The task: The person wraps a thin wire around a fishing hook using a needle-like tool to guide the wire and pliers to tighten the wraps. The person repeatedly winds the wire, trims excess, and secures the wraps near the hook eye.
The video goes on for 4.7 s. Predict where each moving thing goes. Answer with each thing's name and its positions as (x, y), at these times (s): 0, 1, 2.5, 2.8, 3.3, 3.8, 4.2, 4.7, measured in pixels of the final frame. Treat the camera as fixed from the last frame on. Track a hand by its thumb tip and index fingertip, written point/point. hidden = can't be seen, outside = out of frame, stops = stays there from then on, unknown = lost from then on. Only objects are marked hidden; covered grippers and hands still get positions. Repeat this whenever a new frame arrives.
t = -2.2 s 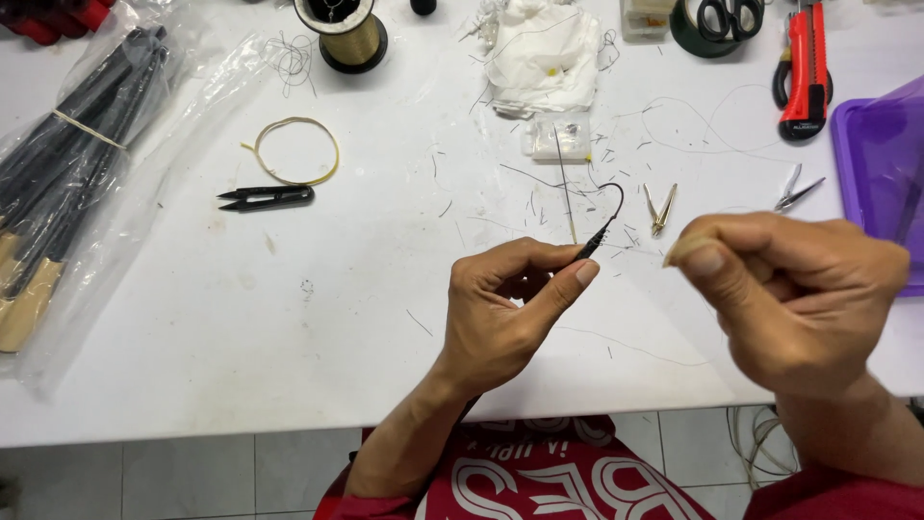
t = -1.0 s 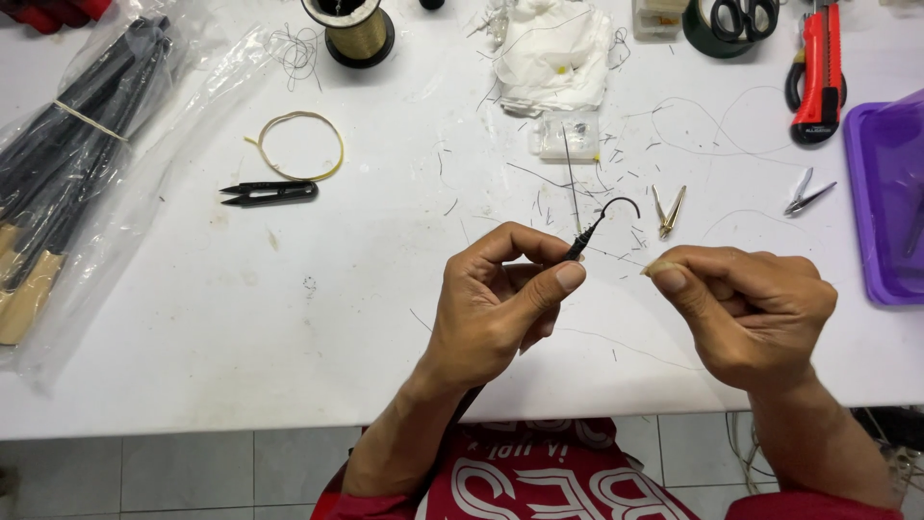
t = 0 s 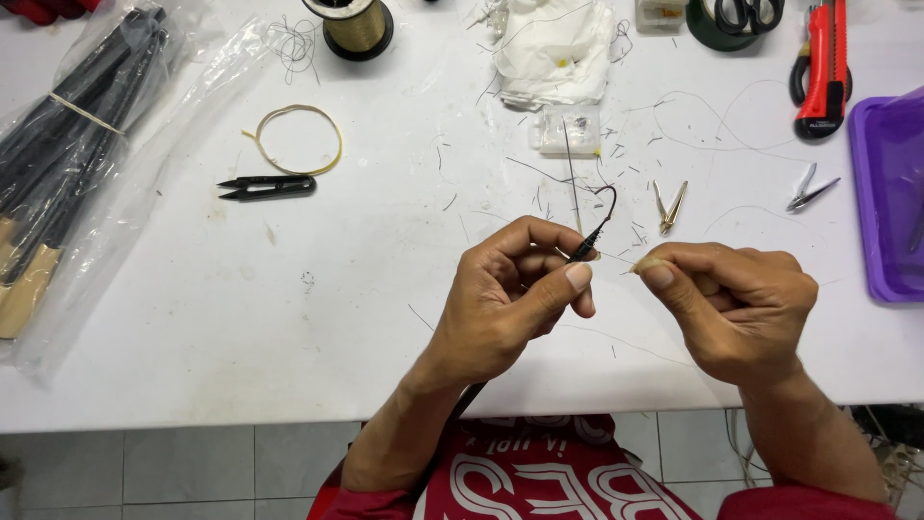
black rod with hook tip: (585, 247) (557, 237) (531, 222) (533, 221) (542, 223) stops
long needle tool: (572, 175) (572, 175) (631, 142) (631, 142) (652, 158) (625, 265) stops
thin wrapping wire: (616, 259) (601, 246) hidden hidden hidden hidden hidden hidden
left hand: (585, 272)/(583, 259) (581, 245)/(580, 244) (554, 223)/(553, 228) (553, 223)/(553, 226) (561, 226)/(560, 232) stops
right hand: (651, 265)/(647, 268) (632, 230)/(617, 229) (646, 146)/(651, 158) (641, 145)/(648, 157) (677, 173)/(680, 189) (654, 274)/(664, 284) (647, 271)/(657, 282) (659, 270)/(669, 279)

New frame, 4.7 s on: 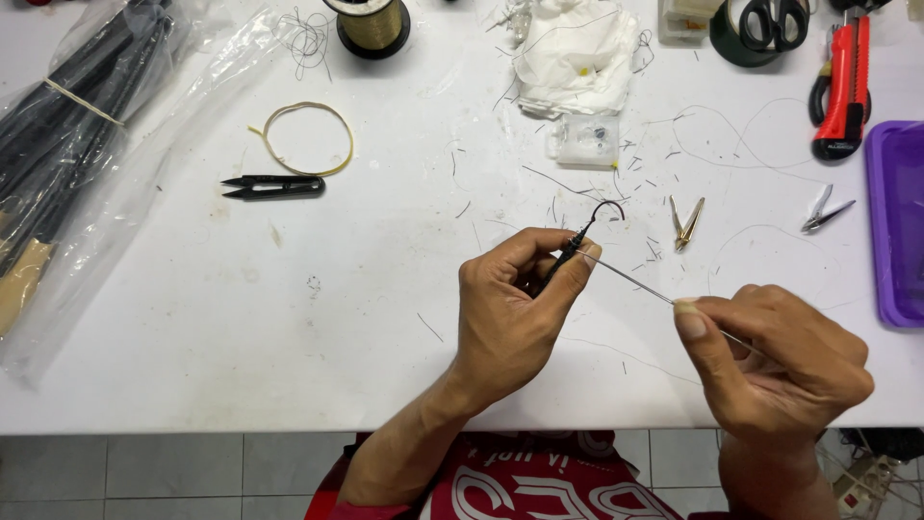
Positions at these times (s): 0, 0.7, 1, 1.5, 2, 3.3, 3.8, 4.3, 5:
long needle tool: (668, 300) (594, 181) (596, 195) (596, 195) (596, 195) (596, 195) (589, 188) (642, 165) (659, 165)
left hand: (593, 251)/(590, 257) (583, 253)/(580, 257) (587, 261)/(584, 257) (588, 260)/(586, 256) (590, 260)/(576, 228) (578, 270)/(578, 220) (567, 270)/(567, 220) (555, 267)/(560, 217) (559, 266)/(563, 217)
right hand: (688, 297)/(697, 307) (595, 203)/(612, 215) (590, 199)/(603, 214) (613, 250)/(593, 255) (615, 248)/(603, 258) (668, 189)/(665, 171) (588, 195)/(610, 211) (643, 170)/(648, 179) (659, 159)/(664, 167)

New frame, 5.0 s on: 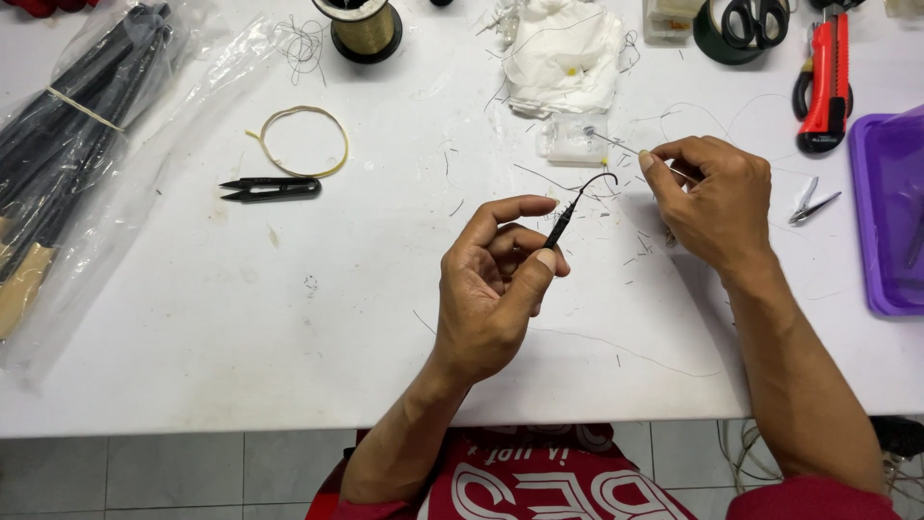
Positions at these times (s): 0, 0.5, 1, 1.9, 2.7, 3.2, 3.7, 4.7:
black rod with hook tip: (559, 228) (564, 227) (570, 230) (570, 230) (566, 225) (559, 235) (558, 236) (578, 260)
long needle tool: (644, 157) (676, 183) (663, 268) (683, 263) (581, 187) (582, 196) stops
gold metal clippers: (678, 220) (678, 220) (678, 220) (678, 220) (686, 219) (689, 219) (687, 195) (639, 282)
left hand: (549, 256)/(552, 209) (553, 256)/(554, 211) (561, 255)/(559, 211) (558, 260)/(561, 214) (568, 236)/(565, 221) (583, 248)/(570, 240) (584, 248)/(587, 251) (601, 287)/(596, 295)
right hand: (647, 155)/(652, 162) (681, 187)/(684, 191) (678, 269)/(683, 282) (700, 260)/(708, 271) (590, 190)/(611, 206) (669, 208)/(684, 216) (677, 194)/(681, 208) (634, 317)/(702, 283)

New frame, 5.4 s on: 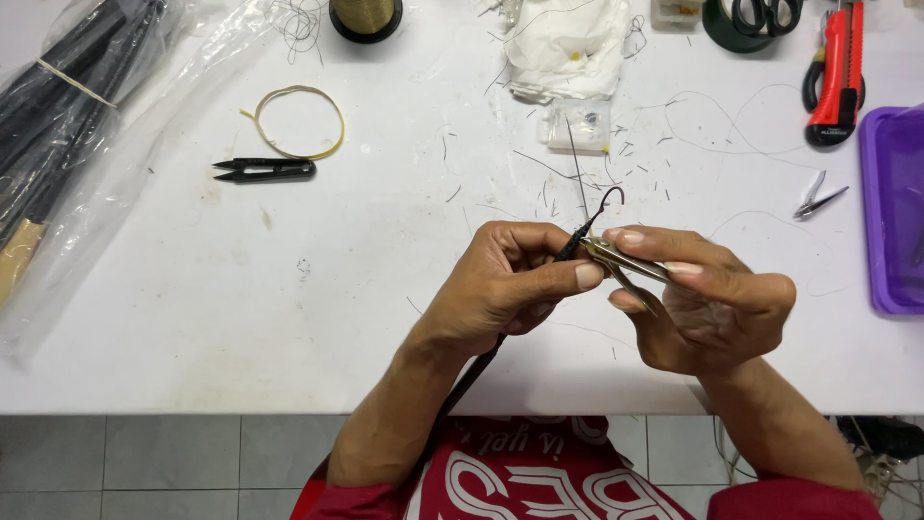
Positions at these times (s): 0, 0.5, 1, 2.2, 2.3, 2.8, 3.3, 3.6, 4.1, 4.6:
black rod with hook tip: (572, 244) (570, 244) (571, 245) (558, 235) (557, 236) (534, 226) (531, 221) (533, 222) (545, 225) (541, 240)
gold metal clippers: (627, 266) (624, 264) (624, 265) hidden hidden (672, 270) stops
thin wrapping wire: (588, 248) (586, 249) (587, 250) (600, 246) (601, 245) (629, 259) (649, 263) (656, 269) (663, 293) (663, 220)
left hand: (595, 273)/(589, 281) (596, 272)/(582, 284) (596, 278)/(574, 287) (592, 246)/(592, 251) (591, 246)/(591, 249) (571, 238)/(567, 246) (564, 234)/(563, 243) (564, 234)/(563, 241) (576, 235)/(576, 242) (515, 193)/(530, 220)
right hand: (624, 301)/(692, 274) (624, 297)/(689, 275) (626, 296)/(688, 273) (639, 247)/(613, 202) (643, 254)/(590, 216) (692, 275)/(675, 292) (739, 282)/(726, 305) (762, 295)/(749, 319) outside/(886, 378) (702, 249)/(706, 176)

